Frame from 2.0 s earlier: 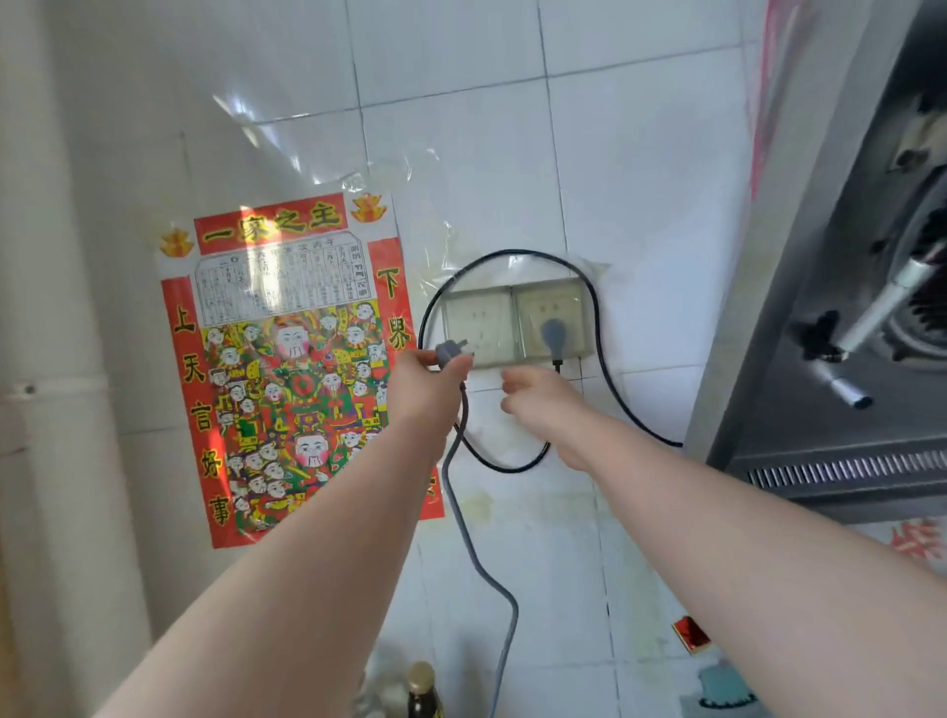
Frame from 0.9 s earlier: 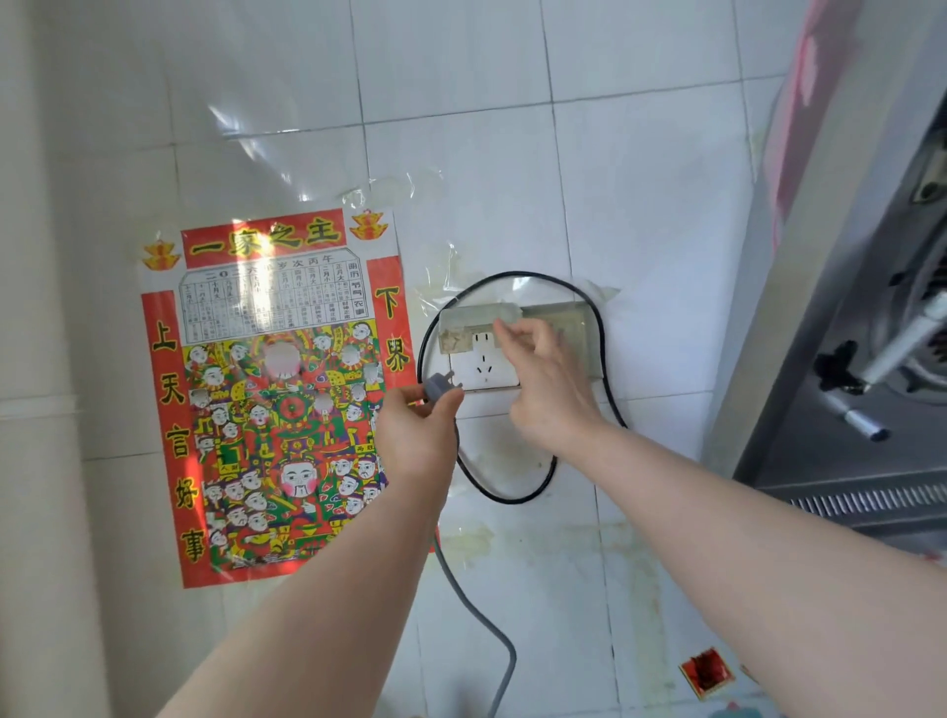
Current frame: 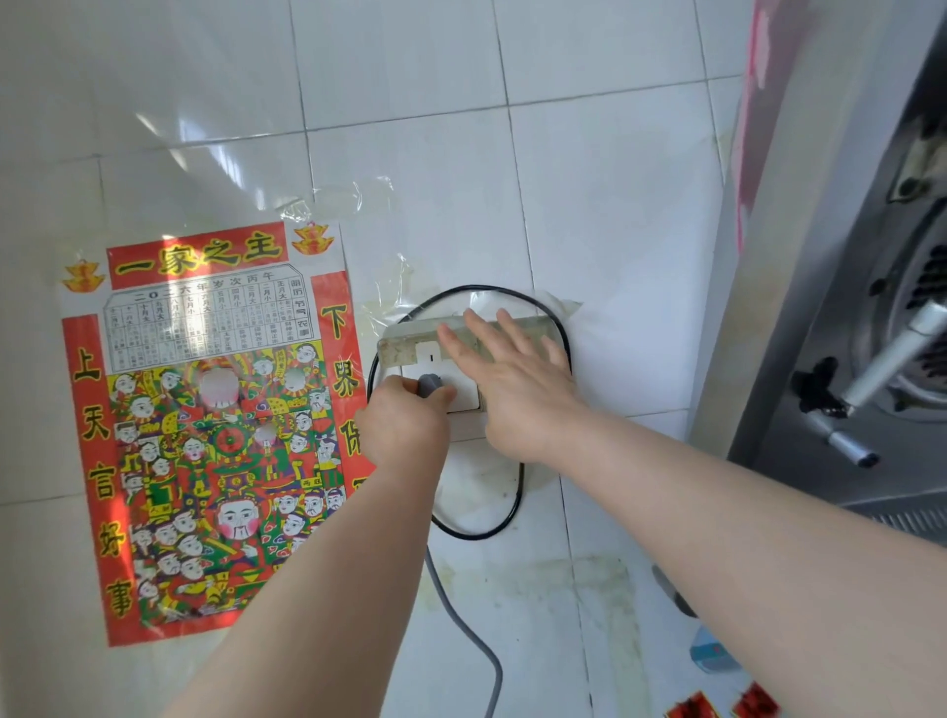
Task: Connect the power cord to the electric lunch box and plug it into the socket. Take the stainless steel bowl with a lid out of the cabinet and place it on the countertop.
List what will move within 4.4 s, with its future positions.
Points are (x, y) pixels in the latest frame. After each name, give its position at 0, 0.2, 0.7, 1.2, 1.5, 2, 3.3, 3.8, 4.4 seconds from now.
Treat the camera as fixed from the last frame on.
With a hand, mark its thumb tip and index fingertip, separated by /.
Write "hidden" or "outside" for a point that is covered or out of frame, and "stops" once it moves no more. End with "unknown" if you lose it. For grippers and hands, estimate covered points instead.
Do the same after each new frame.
translucent socket cover: (419, 335) (418, 337) (414, 332) (428, 337) (436, 367) (436, 367) hidden hidden hidden
left hand: (449, 381)/(430, 390) (448, 383)/(429, 392) (442, 373)/(440, 390) (444, 392)/(400, 408) (443, 425)/(407, 446) outside outside outside unknown
right hand: (513, 398)/(440, 313) (515, 405)/(442, 319) (497, 392)/(441, 304) (513, 418)/(442, 329) (537, 481)/(483, 389) outside outside outside unknown

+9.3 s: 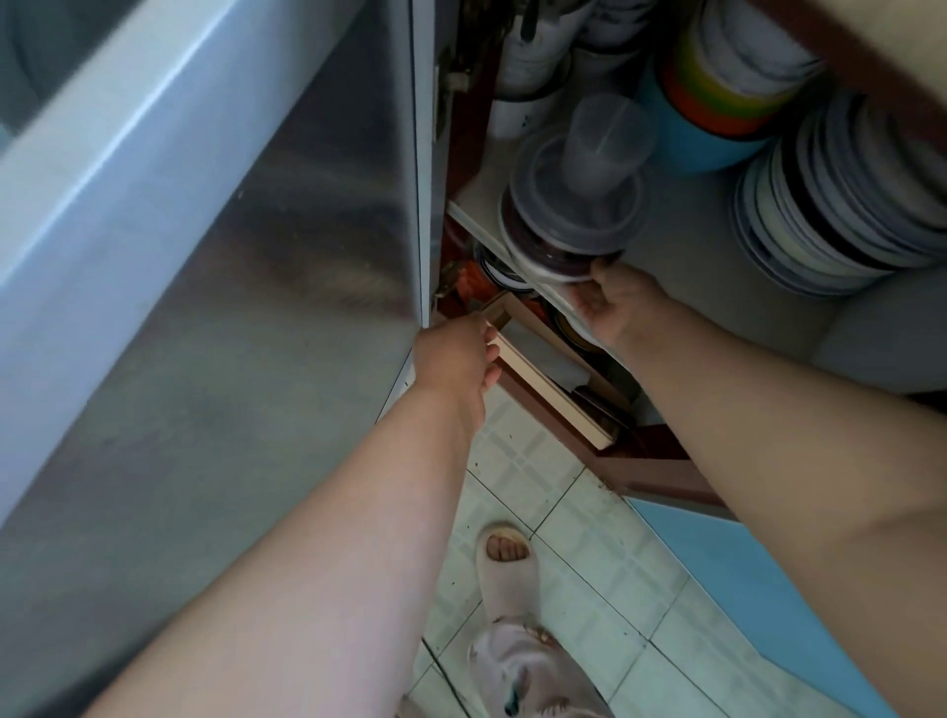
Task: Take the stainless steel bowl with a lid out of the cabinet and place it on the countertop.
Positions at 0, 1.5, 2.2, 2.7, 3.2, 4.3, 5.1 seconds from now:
blue cabinet door with metal frame: (222, 326) (222, 326) (222, 326) (222, 326) (365, 353) (427, 348) (591, 366)

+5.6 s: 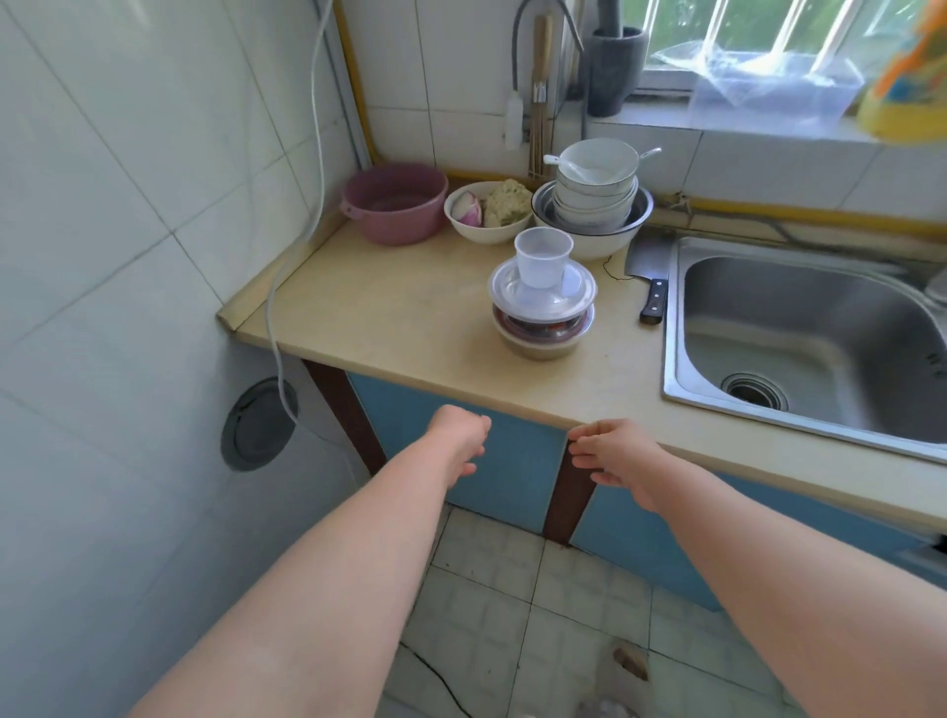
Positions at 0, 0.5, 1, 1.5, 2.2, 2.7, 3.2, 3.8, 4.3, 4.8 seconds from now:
clear plastic measuring cup: (543, 256) (543, 256) (542, 256) (575, 267) outside outside hidden hidden hidden hidden
translucent plastic lid: (543, 290) (543, 290) (545, 298) (570, 313) outside outside hidden hidden hidden outside
small stainless steel bowl: (543, 317) (543, 317) (543, 325) (564, 342) (937, 548) outside hidden hidden hidden outside
steel bowl with red-rimmed lid: (542, 338) (542, 338) (540, 347) (557, 365) (887, 561) outside hidden hidden hidden outside
left hand: (479, 427)/(487, 427) (490, 292)/(472, 328) (524, 217)/(508, 274) (561, 222)/(541, 279) outside/(928, 423) unknown
right hand: (579, 444)/(568, 440) (606, 315)/(601, 340) (586, 248)/(583, 282) (607, 275)/(612, 306) outside outside unknown

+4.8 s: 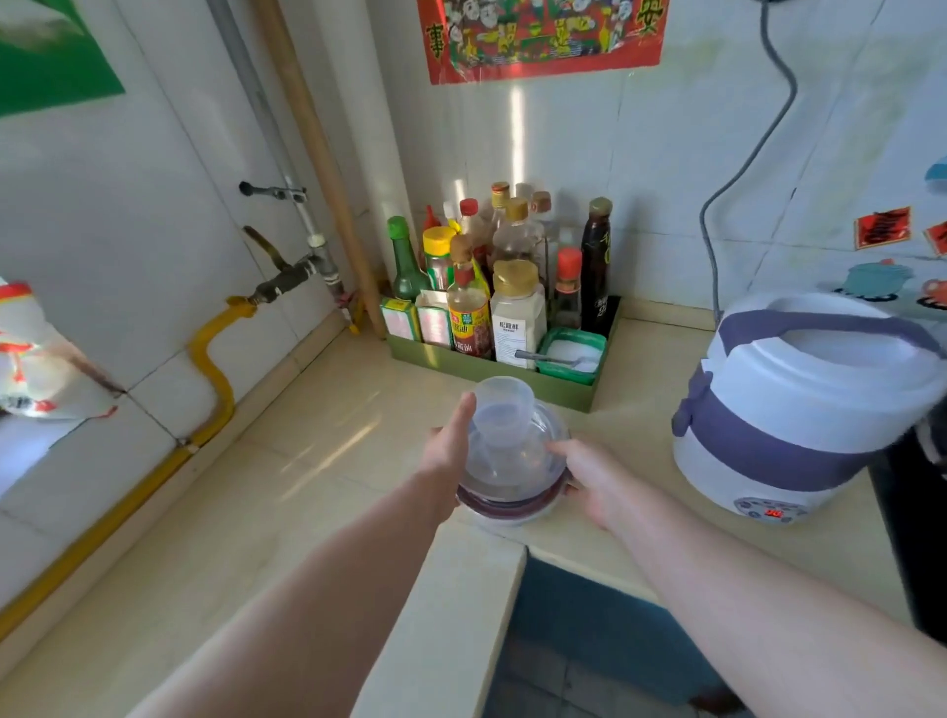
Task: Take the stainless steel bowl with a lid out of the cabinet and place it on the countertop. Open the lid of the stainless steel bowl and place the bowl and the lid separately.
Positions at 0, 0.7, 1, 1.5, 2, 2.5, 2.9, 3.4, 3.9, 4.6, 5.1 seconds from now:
clear plastic measuring cup: (502, 412) (507, 408) (507, 408) (504, 409) (445, 397) (363, 526) (353, 553) (343, 552) stops
translucent plastic lid: (511, 453) (513, 445) (513, 445) (513, 445) (513, 445) (513, 445) (513, 445) (512, 441) (510, 438) (452, 406) (389, 427)
small stainless steel bowl: (511, 480) (519, 466) (519, 466) (519, 466) (519, 466) (519, 466) (519, 466) (519, 466) (519, 466) (519, 466) (516, 448)
steel bowl with red-rimmed lid: (511, 505) (512, 494) (512, 494) (512, 494) (512, 494) (512, 494) (512, 494) (525, 491) (532, 493) (512, 493) (515, 476)
left hand: (473, 389)/(470, 427) (471, 381)/(441, 411) (511, 365)/(479, 378) (493, 398)/(474, 421) (428, 434)/(427, 436) (330, 560)/(348, 567) (323, 572)/(321, 585) (546, 492)/(491, 423) (537, 483)/(532, 428) (423, 413)/(433, 399) (335, 439)/(358, 445)
right hand: (545, 447)/(541, 443) (574, 448)/(590, 433) (626, 458)/(615, 439) (639, 472)/(618, 465) (599, 476)/(587, 477) (551, 455)/(540, 458) (553, 481)/(556, 445) (567, 484)/(573, 444) (575, 487)/(559, 460) (576, 473)/(578, 479) (555, 436)/(565, 442)

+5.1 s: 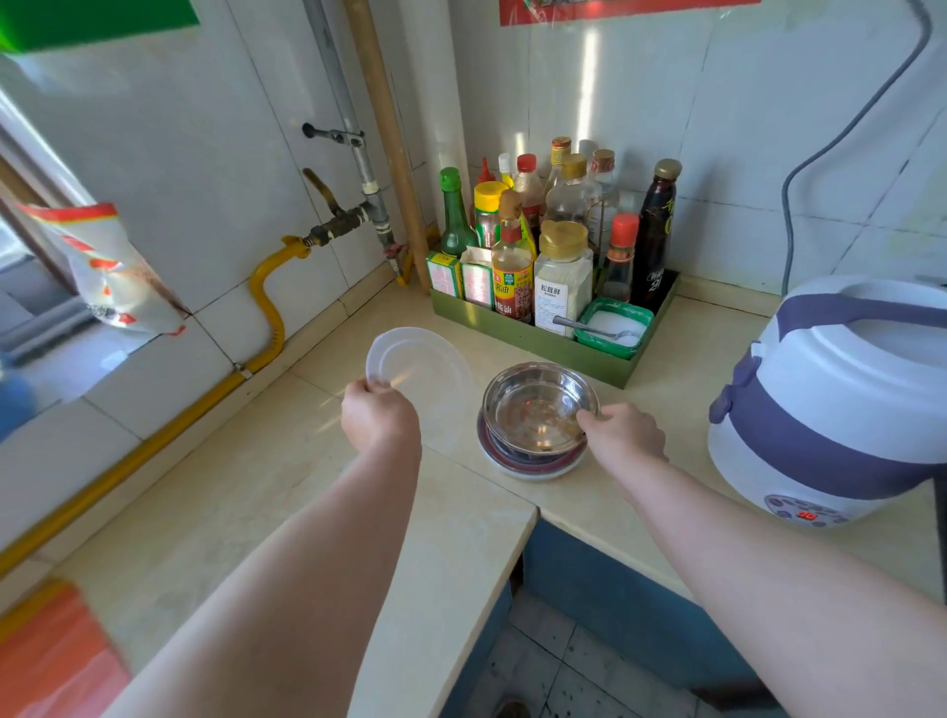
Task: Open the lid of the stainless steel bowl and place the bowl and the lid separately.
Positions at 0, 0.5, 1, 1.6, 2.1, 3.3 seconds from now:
translucent plastic lid: (419, 376) (426, 391) (438, 416) (398, 451) (414, 440) hidden
small stainless steel bowl: (539, 410) (529, 399) (494, 407) (392, 405) (408, 396) (411, 401)
steel bowl with red-rimmed lid: (531, 454) (531, 454) (531, 454) (531, 454) (531, 454) (567, 418)
left hand: (365, 378)/(386, 387) (378, 397)/(392, 394) (423, 419)/(437, 414) (336, 409)/(340, 414) (365, 400)/(357, 399) (515, 414)/(512, 419)
right hand: (579, 403)/(591, 412) (584, 396)/(584, 405) (545, 396)/(550, 402) (432, 408)/(423, 402) (431, 408)/(447, 395) (609, 427)/(607, 422)

